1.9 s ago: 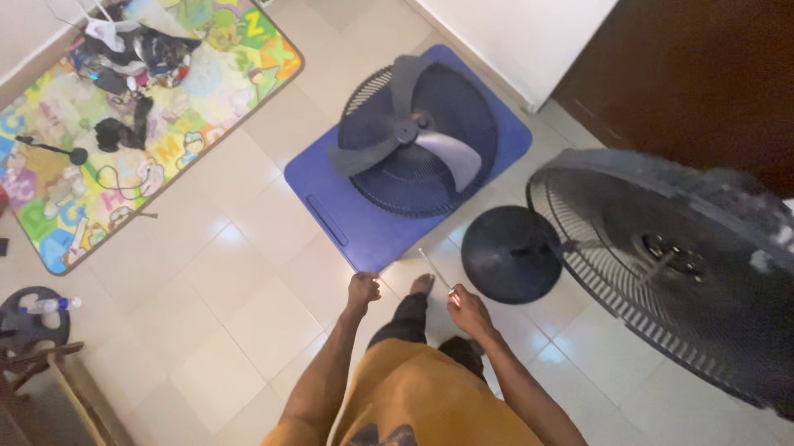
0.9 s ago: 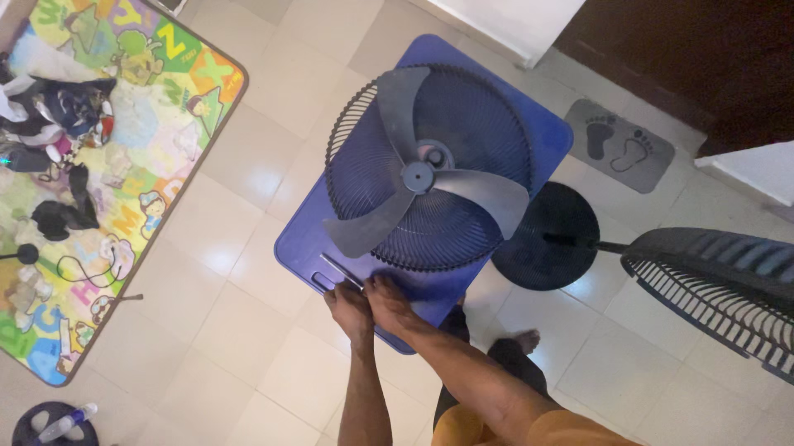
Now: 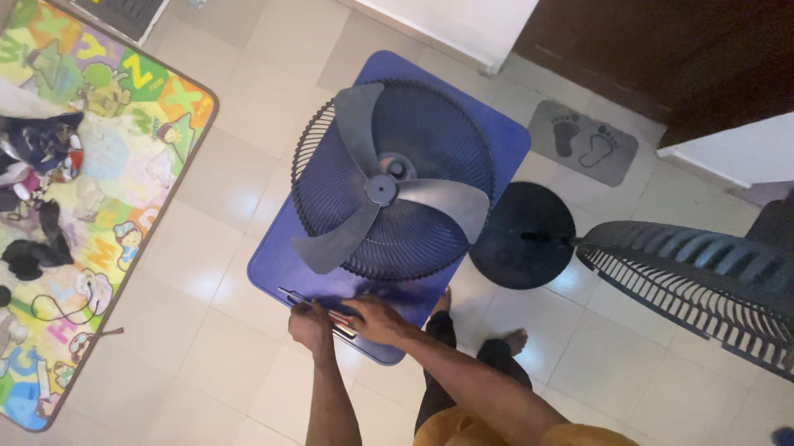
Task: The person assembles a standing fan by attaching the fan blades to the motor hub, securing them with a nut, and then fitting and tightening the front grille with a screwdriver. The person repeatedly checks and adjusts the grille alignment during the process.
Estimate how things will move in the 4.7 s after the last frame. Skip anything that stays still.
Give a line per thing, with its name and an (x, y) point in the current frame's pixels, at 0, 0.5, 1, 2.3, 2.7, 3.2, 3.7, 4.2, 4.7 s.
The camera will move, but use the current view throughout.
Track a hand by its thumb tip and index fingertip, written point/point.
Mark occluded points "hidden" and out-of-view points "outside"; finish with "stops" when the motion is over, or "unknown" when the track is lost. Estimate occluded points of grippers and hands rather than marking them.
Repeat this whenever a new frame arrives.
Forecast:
grey three-blade fan propeller: (381, 190) (380, 182) (380, 174) (552, 345) (634, 359) (635, 325) (651, 331) (640, 334) (657, 325)
left hand: (315, 300)/(306, 306) (319, 288)/(294, 290) (305, 228)/(282, 217) (466, 358)/(465, 355) (564, 358)/(565, 354) (554, 318)/(554, 313) (569, 327)/(569, 321) (572, 339)/(572, 332) (594, 318)/(585, 309)
right hand: (353, 318)/(344, 300) (433, 200)/(443, 169) (446, 187)/(449, 175) outside outside outside outside outside outside

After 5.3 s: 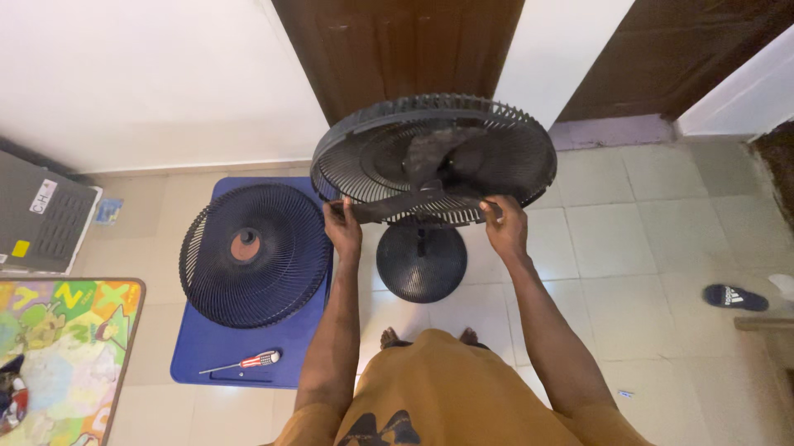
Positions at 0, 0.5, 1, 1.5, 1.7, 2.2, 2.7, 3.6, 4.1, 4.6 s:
left hand: (346, 199)/(342, 205) (353, 192)/(325, 194) (380, 211)/(324, 217) (412, 201)/(420, 202) (412, 205)/(416, 200) (420, 199)/(415, 185) (442, 221)/(450, 215) (403, 238)/(405, 231) (407, 231)/(409, 223) (428, 205)/(436, 202)
right hand: (482, 202)/(488, 197) (464, 201)/(468, 197) (443, 204)/(457, 184) (431, 186)/(446, 177) (439, 191)/(448, 184) (449, 221)/(474, 185) (431, 274)/(429, 265) (466, 230)/(460, 217) (466, 222)/(463, 203) (458, 221)/(456, 199)

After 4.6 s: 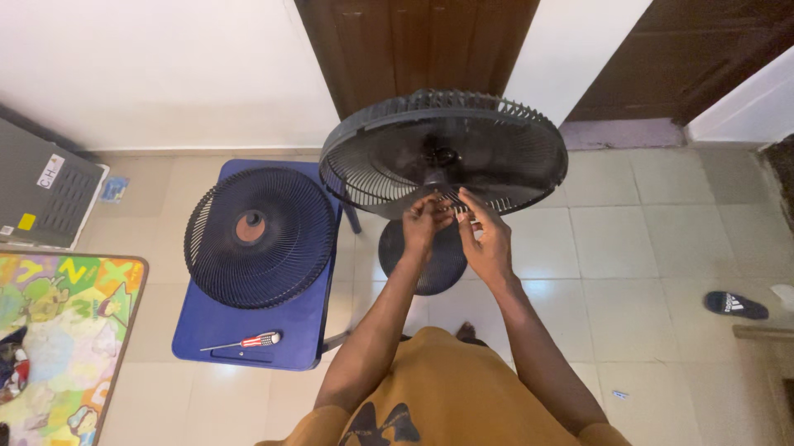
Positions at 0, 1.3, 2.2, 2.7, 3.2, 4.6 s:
right hand: (462, 215)/(461, 192) (438, 209)/(439, 181) (448, 207)/(465, 180) (440, 242)/(438, 231) (447, 242)/(444, 229) (437, 187)/(455, 172)

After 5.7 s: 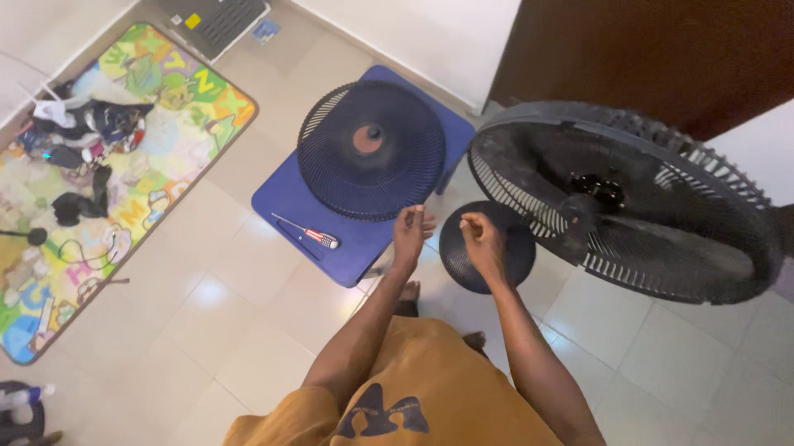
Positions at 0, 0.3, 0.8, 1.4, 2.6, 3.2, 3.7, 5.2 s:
round black blade nut: (373, 133) (373, 133) (373, 133) (371, 141) (398, 184) (525, 249) (562, 251) (636, 285)
left hand: (419, 208)/(424, 209) (368, 187)/(372, 182) (340, 140)/(350, 141) (345, 127)/(356, 128) (381, 173)/(385, 170) (517, 241)/(522, 238) (562, 252)/(563, 247) (631, 300)/(645, 276)
right hand: (462, 222)/(465, 216) (408, 190)/(409, 185) (380, 128)/(378, 135) (376, 117)/(376, 129) (397, 173)/(400, 162) (535, 258)/(543, 242) (576, 264)/(586, 259) (656, 315)/(699, 312)

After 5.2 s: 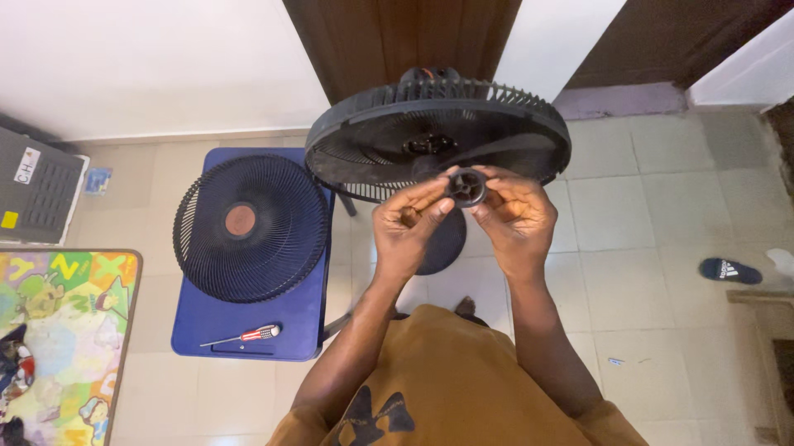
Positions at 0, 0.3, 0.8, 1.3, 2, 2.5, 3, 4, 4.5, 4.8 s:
round black blade nut: (466, 187) (466, 190) (459, 203) (452, 195) (448, 190) (434, 192) (435, 182) (434, 175) stops
left hand: (448, 205)/(444, 181) (446, 211)/(446, 183) (438, 202)/(444, 198) (430, 196)/(439, 191) (432, 205)/(433, 195) (414, 167)/(399, 132) (439, 115)/(431, 72) (414, 194)/(415, 188) (426, 184)/(424, 183) (424, 181)/(416, 180)
right hand: (471, 204)/(489, 184) (470, 210)/(487, 185) (477, 193)/(474, 206) (472, 188)/(466, 199) (450, 202)/(451, 175) (430, 193)/(445, 191) (430, 184)/(442, 181) (425, 178)/(442, 178) (447, 180)/(443, 182) (437, 173)/(432, 181)

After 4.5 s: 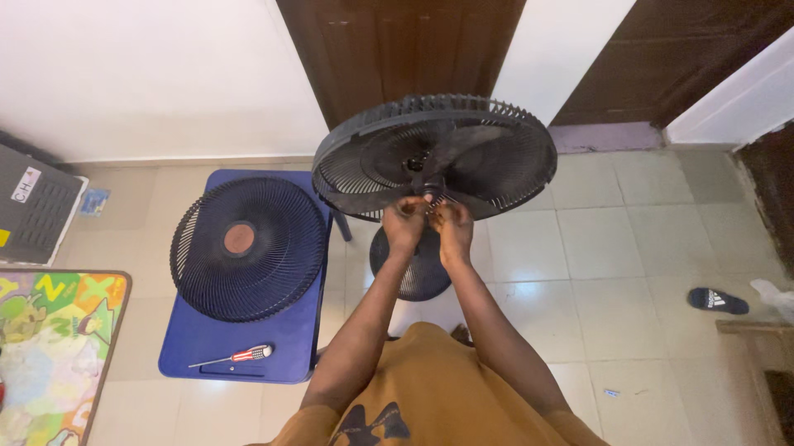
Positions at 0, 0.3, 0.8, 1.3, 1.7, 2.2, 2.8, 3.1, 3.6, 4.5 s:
left hand: (424, 202)/(422, 201) (422, 199)/(415, 198) (418, 196)/(415, 200) (416, 199)/(417, 200) (418, 200)/(417, 201) (418, 201)/(416, 202) (415, 201)/(414, 201) (416, 201)/(416, 202) (409, 213)/(410, 204) (417, 180)/(415, 178)
right hand: (444, 200)/(440, 202) (434, 193)/(429, 201) (432, 192)/(427, 200) (430, 199)/(439, 199) (429, 204)/(441, 204) (438, 202)/(433, 206) (435, 196)/(430, 200) (439, 198)/(438, 201) (453, 192)/(446, 190) (427, 201)/(433, 210)

